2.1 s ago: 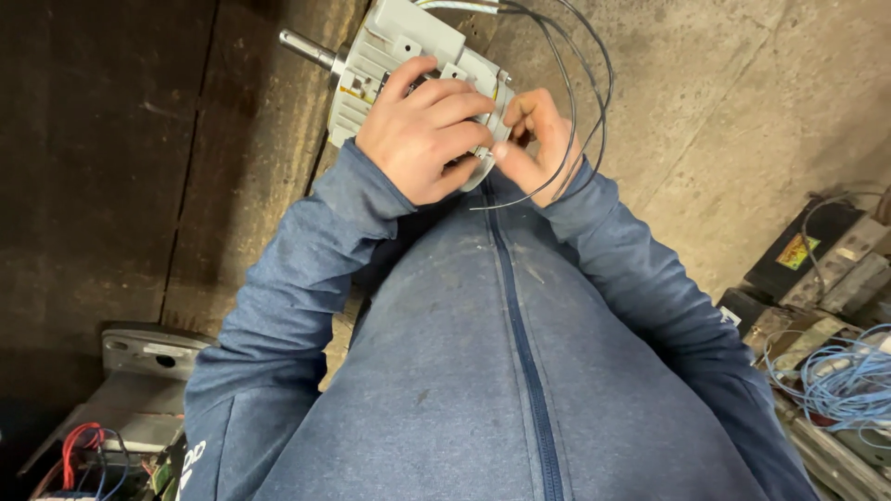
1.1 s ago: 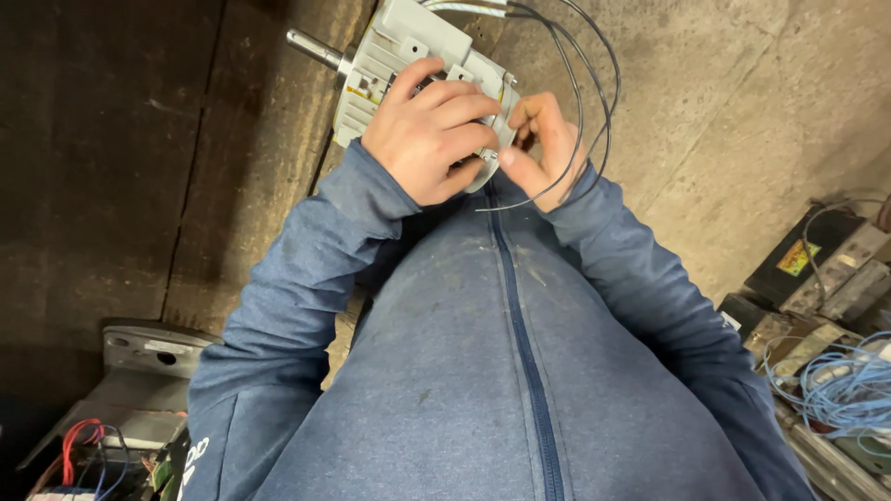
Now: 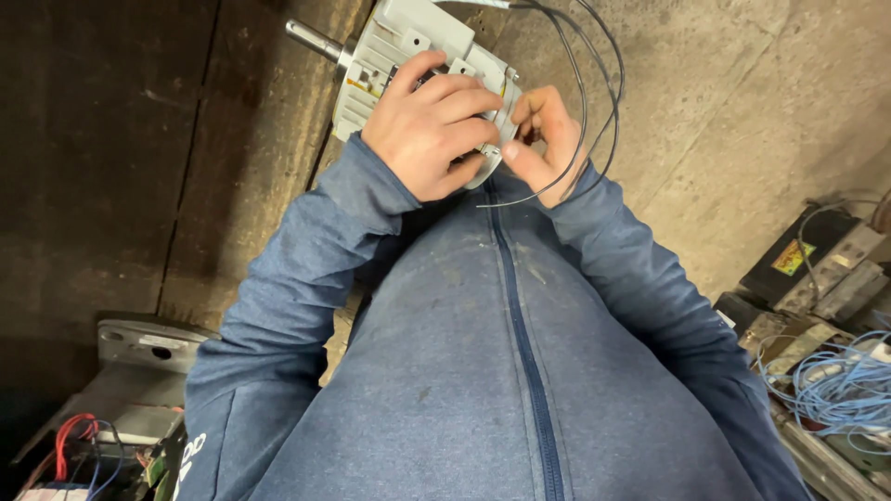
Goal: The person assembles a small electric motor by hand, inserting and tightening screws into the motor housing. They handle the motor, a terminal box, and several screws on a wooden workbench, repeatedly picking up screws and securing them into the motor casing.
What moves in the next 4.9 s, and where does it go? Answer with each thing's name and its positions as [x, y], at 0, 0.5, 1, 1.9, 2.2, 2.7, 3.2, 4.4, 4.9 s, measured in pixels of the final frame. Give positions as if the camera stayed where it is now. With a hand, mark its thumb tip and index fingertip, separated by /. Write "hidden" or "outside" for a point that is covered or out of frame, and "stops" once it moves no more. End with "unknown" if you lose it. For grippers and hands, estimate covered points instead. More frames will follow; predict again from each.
grey electric motor with wires: [422, 81] [422, 81] [419, 110] [372, 195] stops
silver screw: hidden hidden hidden hidden hidden hidden hidden outside [487, 31]
left hand: [475, 155]/[485, 137] [478, 153]/[486, 137] [459, 190]/[472, 169] [359, 291]/[333, 274] [378, 310]/[354, 285] [575, 261]/[545, 205] [491, 203]/[477, 162] [526, 58]/[492, 39] [488, 58]/[479, 61]
right hand: [505, 144]/[519, 116] [506, 138]/[522, 117] [534, 129]/[534, 113] [497, 204]/[473, 167] [525, 202]/[501, 177] [521, 169]/[497, 145] outside outside [508, 11]/[483, 3]

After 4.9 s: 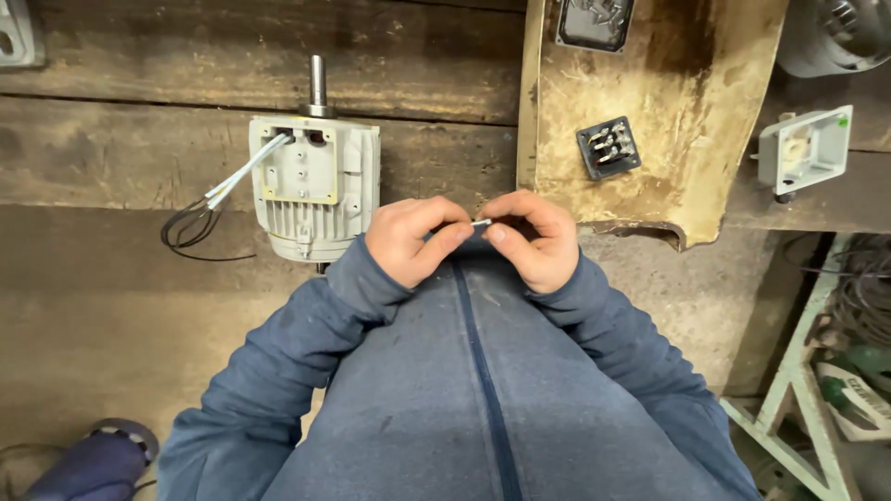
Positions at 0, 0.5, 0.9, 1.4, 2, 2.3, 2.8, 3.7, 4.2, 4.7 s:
grey electric motor with wires: [315, 185] [315, 185] [315, 185] [315, 185] [244, 175] [204, 182] [194, 190] stops
silver screw: [480, 223] [453, 233] [441, 243] [371, 291] [255, 292] [250, 288] [263, 284] [227, 302] [221, 308] [232, 276]
small metal nut: hidden hidden hidden hidden hidden hidden hidden hidden [183, 300] [229, 236]
left hand: [468, 232]/[462, 226] [443, 243]/[431, 239] [423, 233]/[433, 255] [353, 290]/[361, 293] [257, 301]/[254, 292] [253, 299]/[245, 287] [267, 292]/[257, 286] [225, 312]/[226, 297] [222, 318]/[219, 306] [235, 286]/[229, 278]
right hand: [496, 229]/[493, 211] [461, 247]/[460, 218] [459, 242]/[461, 231] [370, 225]/[355, 218] [256, 209]/[227, 208] [175, 216]/[146, 217] [181, 221]/[155, 221] [210, 288]/[187, 283] [190, 302]/[170, 292] [237, 241]/[226, 231]

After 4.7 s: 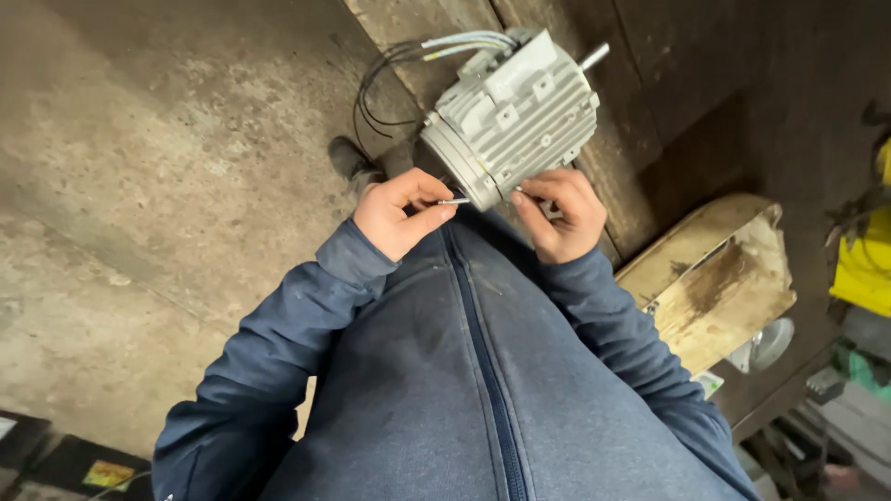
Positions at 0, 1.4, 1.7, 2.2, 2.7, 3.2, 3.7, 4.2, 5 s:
silver screw: [454, 202] [454, 197] [452, 194] [450, 195] [450, 197] [450, 199] [472, 195] [474, 196] [476, 189]
small metal nut: [518, 188] [506, 174] [505, 172] [506, 173] [506, 173] [507, 171] stops
left hand: [449, 212]/[446, 198] [449, 206]/[444, 191] [447, 202]/[443, 188] [445, 204]/[442, 190] [445, 205]/[442, 191] [447, 208]/[442, 192] [468, 210]/[458, 193] [472, 209]/[464, 193] [486, 199]/[466, 185]
right hand: [515, 195]/[525, 185] [509, 180]/[516, 170] [510, 178]/[515, 166] [509, 181]/[515, 170] [511, 179]/[515, 167] [507, 178]/[515, 169] [514, 167]/[529, 159] [519, 163]/[530, 159] [518, 160]/[529, 157]

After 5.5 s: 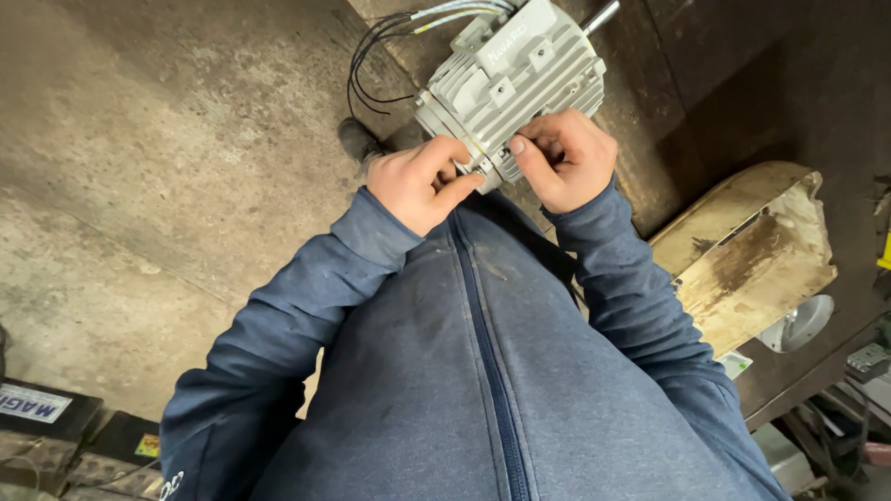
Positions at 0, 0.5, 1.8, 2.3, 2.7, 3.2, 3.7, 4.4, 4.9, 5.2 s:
left hand: [480, 178]/[460, 161] [484, 179]/[465, 155] [457, 175]/[455, 131] [456, 186]/[453, 130] stops
right hand: [517, 141]/[527, 137] [516, 143]/[527, 139] [473, 181]/[464, 172] [481, 186]/[467, 171] [485, 180]/[473, 171] stops

